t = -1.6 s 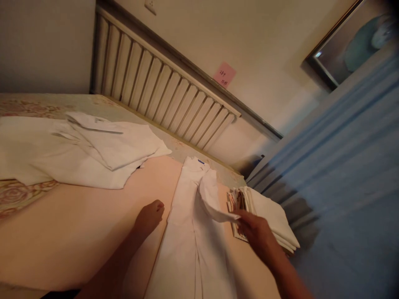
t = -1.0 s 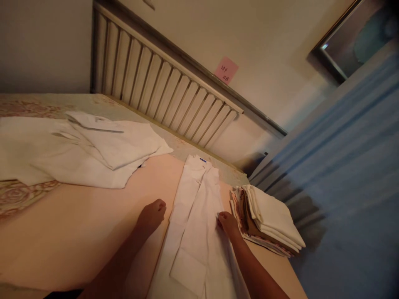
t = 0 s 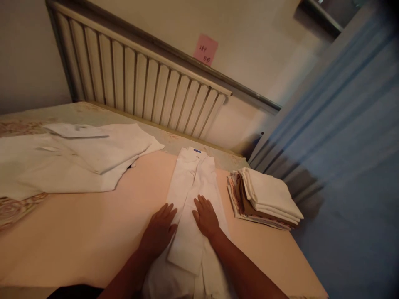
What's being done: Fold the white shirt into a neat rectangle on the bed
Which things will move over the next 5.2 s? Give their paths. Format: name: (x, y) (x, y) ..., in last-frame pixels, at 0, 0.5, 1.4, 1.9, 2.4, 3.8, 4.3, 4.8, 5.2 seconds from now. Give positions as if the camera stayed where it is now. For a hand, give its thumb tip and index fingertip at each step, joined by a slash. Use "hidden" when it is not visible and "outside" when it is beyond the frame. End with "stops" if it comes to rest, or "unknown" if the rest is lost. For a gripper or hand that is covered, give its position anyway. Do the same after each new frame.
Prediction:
white collared shirt: (192, 213) (194, 213) (200, 224) (200, 224) (202, 227) (201, 233) (213, 271) (206, 258) (201, 214)
left hand: (172, 223)/(176, 210) (168, 240)/(173, 224) (164, 247)/(170, 231) (164, 251)/(168, 233) outside/(144, 289) outside/(163, 291) outside unknown
right hand: (195, 211)/(194, 200) (195, 224)/(195, 210) (215, 240)/(211, 227) unknown

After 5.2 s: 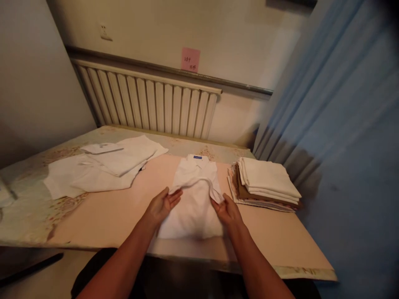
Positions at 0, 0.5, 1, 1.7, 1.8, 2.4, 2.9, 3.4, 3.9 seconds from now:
left hand: (172, 192)/(175, 193) (191, 220)/(194, 206) (179, 217)/(177, 204) stops
right hand: (221, 193)/(217, 195) (201, 218)/(201, 206) (206, 217)/(207, 205) (207, 218)/(209, 206) stops

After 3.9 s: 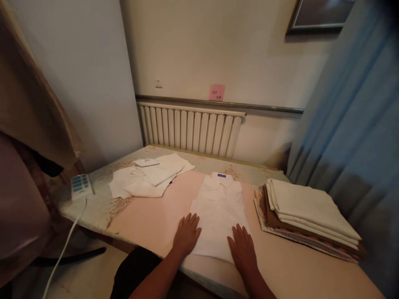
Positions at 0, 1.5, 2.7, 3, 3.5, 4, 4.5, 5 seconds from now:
right hand: (228, 238)/(231, 228) (243, 254)/(247, 243) (255, 249)/(252, 241) (254, 252)/(254, 242) (258, 255)/(257, 245) (258, 254)/(258, 247) (257, 254)/(257, 247) (260, 261)/(258, 253)

